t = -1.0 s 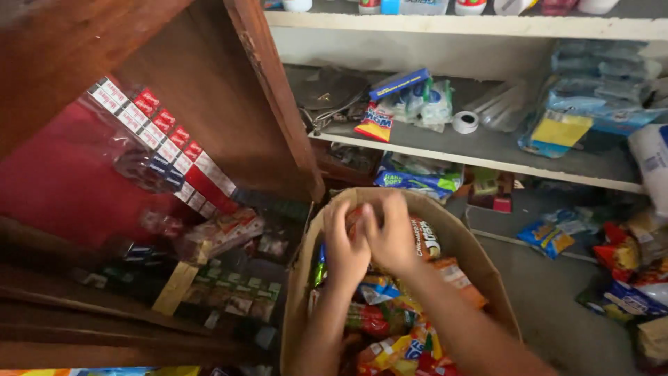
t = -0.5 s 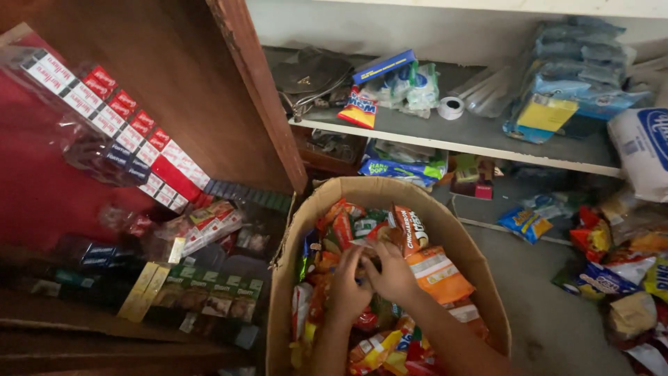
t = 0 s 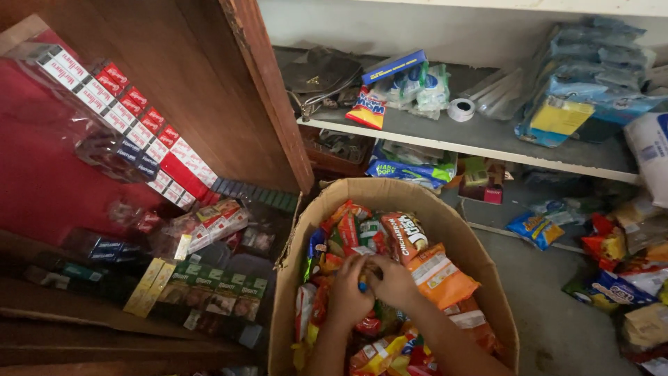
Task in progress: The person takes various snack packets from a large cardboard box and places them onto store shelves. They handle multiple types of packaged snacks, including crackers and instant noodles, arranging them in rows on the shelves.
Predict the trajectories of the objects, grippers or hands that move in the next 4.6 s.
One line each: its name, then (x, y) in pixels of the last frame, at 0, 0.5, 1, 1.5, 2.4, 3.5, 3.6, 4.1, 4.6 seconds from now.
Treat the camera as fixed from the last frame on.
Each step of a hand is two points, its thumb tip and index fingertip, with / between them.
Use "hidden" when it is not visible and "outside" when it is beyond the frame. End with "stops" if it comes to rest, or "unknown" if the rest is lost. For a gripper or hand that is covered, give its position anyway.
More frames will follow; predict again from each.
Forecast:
small red instant noodle packet: hidden (390, 241) (395, 237) (395, 234) (356, 251) (367, 283) (369, 282) (379, 286) (496, 257)
brown Mang Juan chicharron packet: (404, 234) (420, 213) (415, 224) (415, 224) (415, 224) (415, 224) (415, 224) (415, 224) hidden
left hand: (367, 286)/(367, 255) (374, 282)/(369, 266) (380, 261)/(378, 249) (384, 246)/(385, 241) (334, 273)/(332, 267) (337, 278)/(340, 279) (341, 279)/(339, 277) (373, 296)/(352, 270) (478, 264)/(451, 221)
right hand: (368, 274)/(366, 258) (396, 242)/(394, 232) (391, 266)/(387, 238) (396, 263)/(389, 243) (380, 246)/(373, 247) (392, 274)/(396, 282) (394, 273)/(397, 275) (395, 287)/(405, 266) (520, 256)/(544, 232)

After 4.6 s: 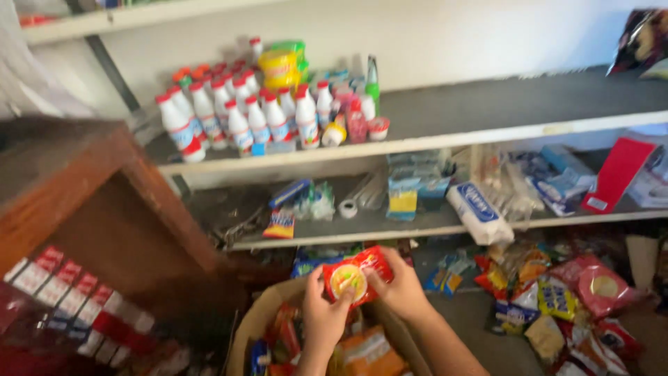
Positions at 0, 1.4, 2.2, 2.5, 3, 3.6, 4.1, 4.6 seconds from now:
small red instant noodle packet: (356, 277) outside outside outside outside outside outside outside
left hand: (351, 288)/(326, 266) outside outside outside outside outside outside outside
right hand: (368, 270)/(376, 250) outside outside outside outside outside outside outside

